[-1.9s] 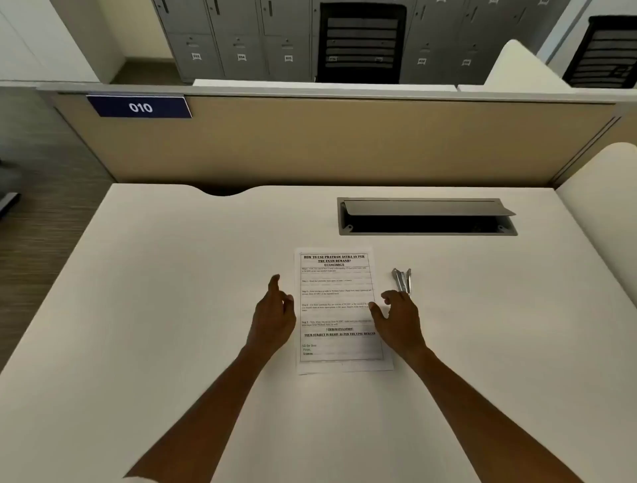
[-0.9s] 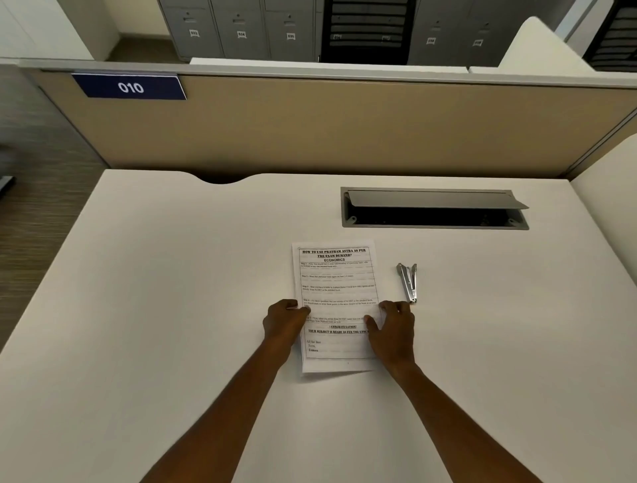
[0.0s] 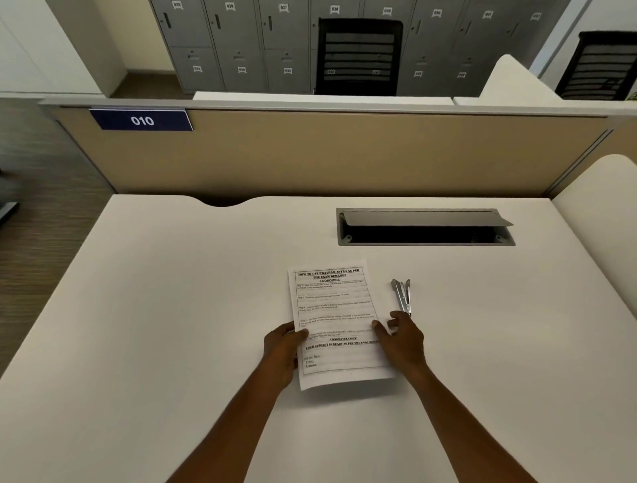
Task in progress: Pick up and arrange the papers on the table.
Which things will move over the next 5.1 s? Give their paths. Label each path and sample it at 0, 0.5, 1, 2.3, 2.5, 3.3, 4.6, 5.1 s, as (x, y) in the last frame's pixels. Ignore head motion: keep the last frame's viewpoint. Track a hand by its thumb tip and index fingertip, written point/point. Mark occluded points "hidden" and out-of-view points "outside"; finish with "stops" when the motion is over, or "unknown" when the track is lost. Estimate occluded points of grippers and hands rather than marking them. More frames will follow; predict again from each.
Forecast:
stack of printed white papers: (336, 321) (346, 322) (348, 329) (345, 344) (347, 342) (349, 342) (365, 327) (358, 328)
left hand: (310, 338)/(307, 326) (305, 336)/(302, 320) (291, 311)/(298, 307) (283, 259)/(288, 263) (283, 260)/(288, 262) (300, 310)/(306, 302) (310, 305)/(274, 264) (301, 307)/(304, 287)
right hand: (374, 322)/(389, 316) (377, 314)/(379, 306) (390, 317)/(387, 309) (403, 321)/(396, 308) (400, 315)/(393, 309) (399, 305)/(394, 301) (404, 296)/(377, 281) (422, 295)/(399, 280)

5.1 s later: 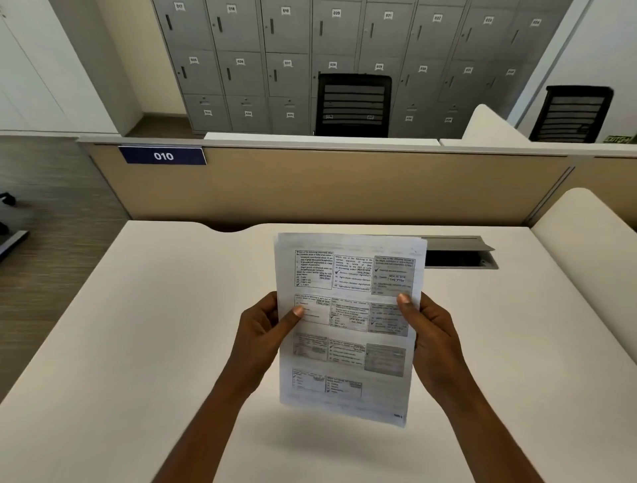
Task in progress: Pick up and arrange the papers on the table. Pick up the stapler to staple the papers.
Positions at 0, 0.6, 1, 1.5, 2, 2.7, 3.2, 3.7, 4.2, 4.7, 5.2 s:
stack of printed white papers: (348, 329) (339, 331) (338, 329) (328, 324) (318, 329) (310, 383) (307, 384) (292, 373) (288, 371) stops
left hand: (299, 310)/(302, 293) (293, 320)/(297, 305) (294, 320)/(300, 308) (287, 312)/(292, 301) (280, 310)/(278, 296) (290, 343)/(283, 327) (353, 404)/(323, 348) (316, 412)/(315, 347) (315, 394)/(314, 347) (320, 388)/(315, 345) (329, 382)/(321, 343)
right hand: (402, 297)/(383, 284) (409, 263)/(394, 263) (413, 271)/(397, 278) (390, 300)/(384, 290) (379, 310)/(375, 305) (358, 366)/(359, 363) (357, 362)/(366, 361) (375, 366)/(377, 359) (371, 379)/(367, 378) (365, 388)/(362, 387) (395, 333)/(396, 328)

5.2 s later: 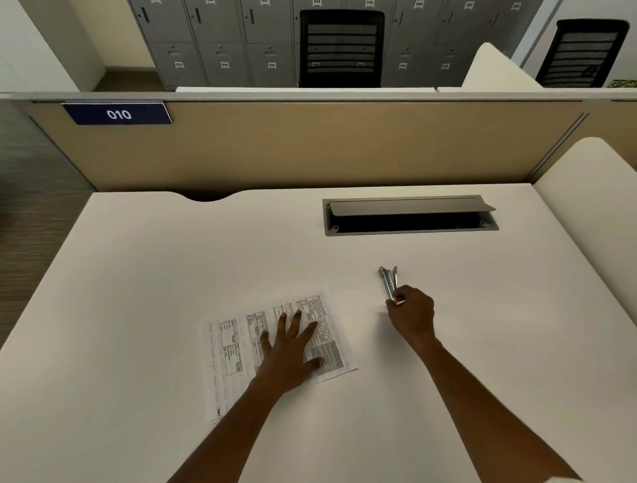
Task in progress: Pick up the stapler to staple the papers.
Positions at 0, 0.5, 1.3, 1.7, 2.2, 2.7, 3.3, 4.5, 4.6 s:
small silver stapler: (390, 284) (388, 283) (375, 317) (373, 334) (363, 341) (359, 353) (360, 358) (366, 368) (365, 368)
left hand: (323, 357)/(313, 317) (322, 357)/(312, 321) (321, 358)/(311, 325) (322, 358)/(312, 325) (338, 334)/(337, 325) (342, 348)/(345, 355) (336, 349)/(343, 353) (340, 368)/(345, 341) (340, 368)/(345, 341)
right hand: (390, 304)/(392, 298) (387, 298)/(391, 300) (400, 335)/(375, 313) (378, 343)/(376, 340) (357, 345)/(353, 336) (351, 358)/(350, 348) (350, 360)/(352, 349) (369, 367)/(363, 364) (369, 368)/(364, 365)

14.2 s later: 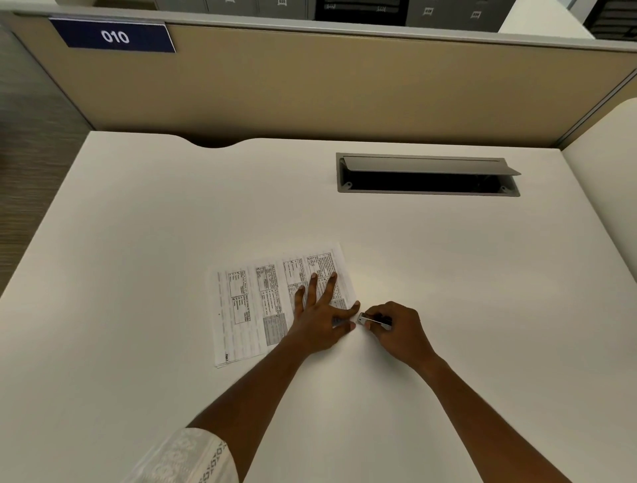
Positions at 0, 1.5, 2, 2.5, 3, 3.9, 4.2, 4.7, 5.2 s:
left hand: (353, 322)/(359, 305) (350, 322)/(358, 302) (351, 319)/(361, 306) (352, 319)/(360, 309) (352, 324)/(356, 297) (361, 320)/(351, 318) (361, 319)/(351, 319) (358, 313)/(350, 316) (356, 325)/(360, 305)

